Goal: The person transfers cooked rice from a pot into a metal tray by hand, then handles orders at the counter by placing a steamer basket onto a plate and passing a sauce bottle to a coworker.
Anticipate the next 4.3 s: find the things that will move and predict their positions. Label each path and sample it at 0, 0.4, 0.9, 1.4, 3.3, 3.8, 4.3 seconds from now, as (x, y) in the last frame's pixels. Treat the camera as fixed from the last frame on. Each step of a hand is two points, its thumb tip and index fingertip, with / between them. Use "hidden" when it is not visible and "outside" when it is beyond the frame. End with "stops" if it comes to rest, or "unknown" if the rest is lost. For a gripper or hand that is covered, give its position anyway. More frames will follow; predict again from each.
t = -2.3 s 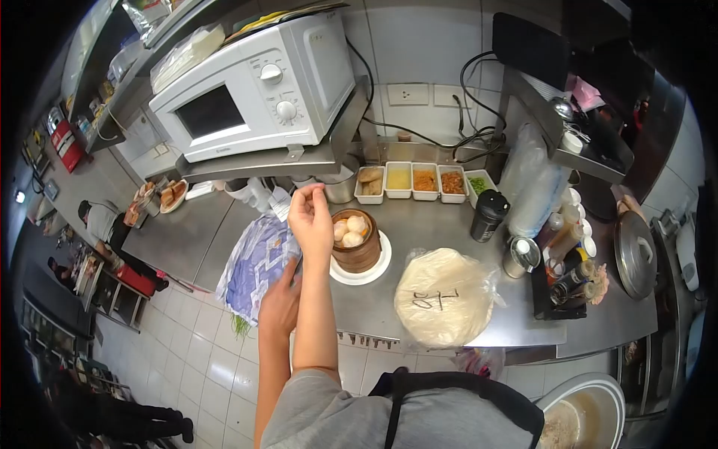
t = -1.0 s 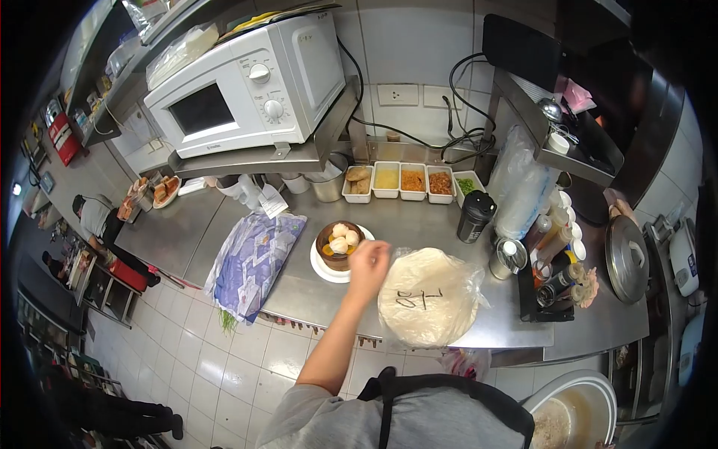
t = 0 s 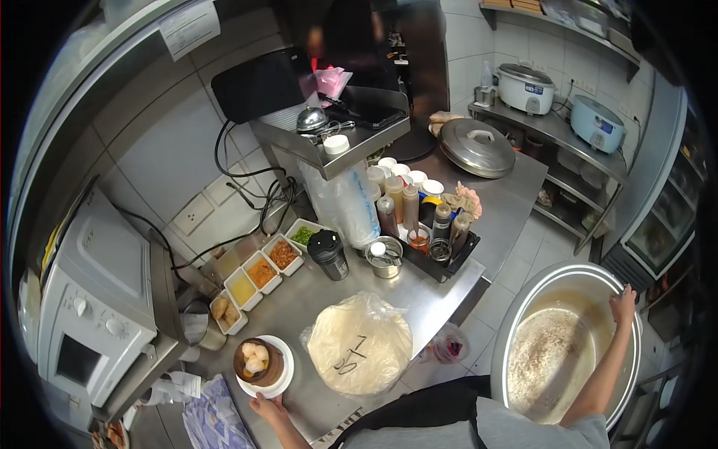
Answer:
white plate with bamboo steamer of dumplings: (263, 365) (270, 344) (512, 239) (551, 151) hidden (438, 159) (438, 159)
large metal rice pot: (564, 346) (569, 349) (599, 322) (617, 335) hidden hidden hidden
left hand: (255, 392)/(253, 390) (250, 380)/(248, 375) (438, 283)/(435, 276) (499, 178)/(493, 177) unknown
right hand: (614, 300)/(628, 284) (618, 308)/(632, 294) (640, 286)/(650, 274) (652, 317)/(661, 314) unknown

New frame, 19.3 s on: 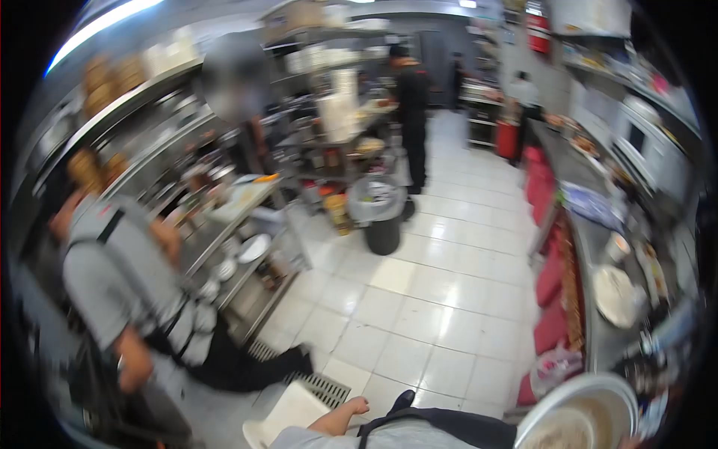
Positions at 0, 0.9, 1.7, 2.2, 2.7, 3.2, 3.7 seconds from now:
large metal rice pot: hidden outside outside outside outside outside (562, 388)
small white sauce cup: hidden hidden hidden (668, 270) (619, 266) (559, 261) (464, 200)

